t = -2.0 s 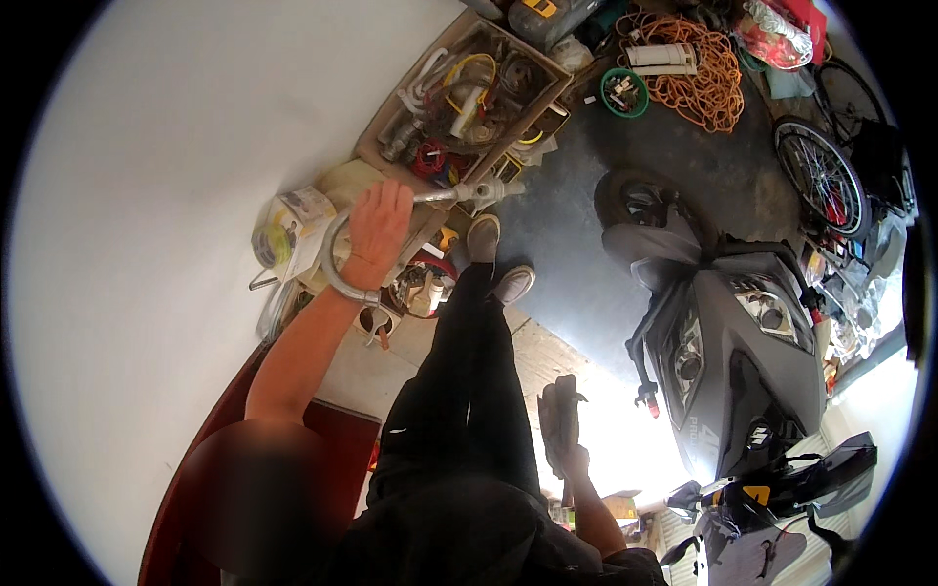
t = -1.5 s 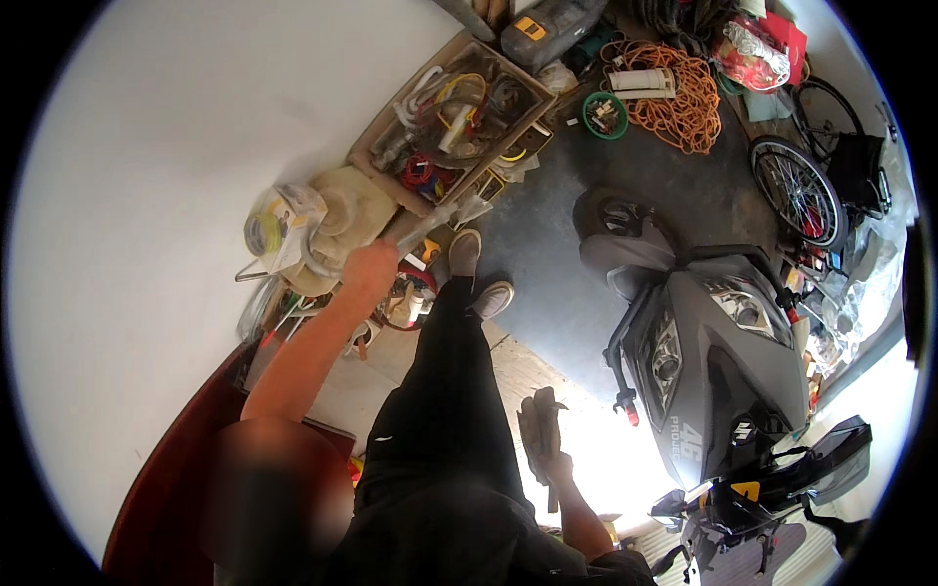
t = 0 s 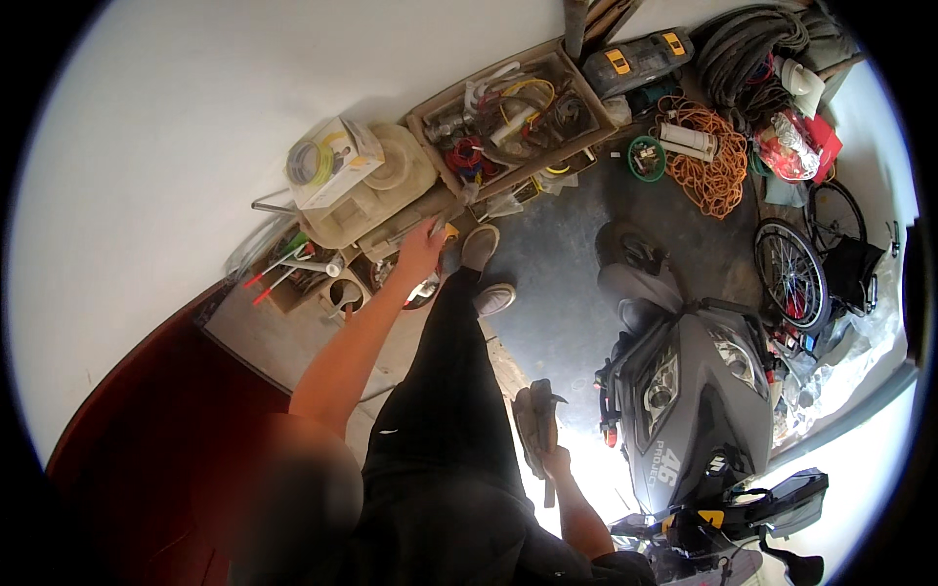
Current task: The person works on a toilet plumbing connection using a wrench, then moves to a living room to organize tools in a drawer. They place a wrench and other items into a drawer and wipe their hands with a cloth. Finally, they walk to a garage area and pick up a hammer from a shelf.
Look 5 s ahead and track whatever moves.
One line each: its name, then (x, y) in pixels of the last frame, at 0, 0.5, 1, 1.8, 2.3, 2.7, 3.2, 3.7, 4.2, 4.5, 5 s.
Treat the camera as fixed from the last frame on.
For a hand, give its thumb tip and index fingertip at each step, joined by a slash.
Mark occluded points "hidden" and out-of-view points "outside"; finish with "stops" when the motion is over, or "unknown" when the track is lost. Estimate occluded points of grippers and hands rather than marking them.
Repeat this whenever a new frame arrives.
metal faucet with curved spout: (434, 231) (464, 207) (444, 160) stops
left hand: (443, 230)/(436, 221) (427, 219)/(434, 219) (398, 266)/(405, 268) (392, 307)/(390, 299) (396, 310)/(396, 301) (396, 309)/(395, 300) (395, 307)/(392, 302) (394, 309)/(394, 300) (397, 306)/(396, 297) stops

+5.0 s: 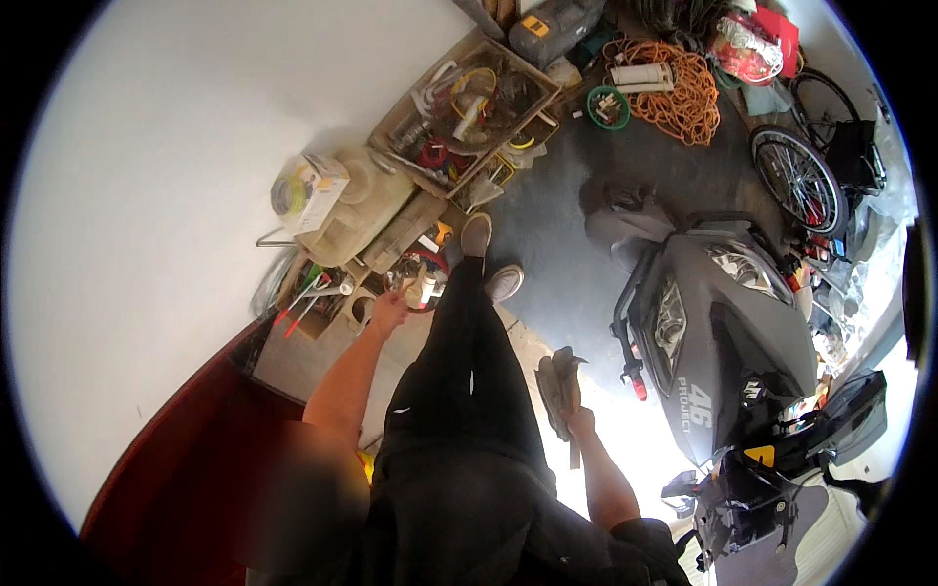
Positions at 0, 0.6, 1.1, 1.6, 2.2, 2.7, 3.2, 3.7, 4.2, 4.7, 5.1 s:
wooden-handled hammer with grey work gloves: (561, 391) (580, 389) (568, 398) (534, 454) (537, 443) (549, 452) (534, 460) (421, 510) (406, 497) (444, 507) (464, 516)
left hand: (405, 298)/(406, 295) (365, 349)/(361, 367) (347, 384)/(350, 378) (337, 453)/(341, 455) (325, 425)/(331, 423) (332, 422)/(337, 418) (315, 396)/(316, 397) (331, 360)/(326, 355) (482, 381)/(480, 375) (576, 456)/(579, 448) (633, 473)/(639, 465)
right hand: (558, 411)/(569, 416) (572, 404)/(589, 405) (565, 414)/(580, 414) (527, 472)/(544, 471) (526, 459)/(540, 458) (540, 461)/(553, 460) (516, 474)/(525, 475) (407, 510)/(407, 512) (399, 495)/(392, 493) (437, 507)/(426, 503) (467, 516)/(460, 510)

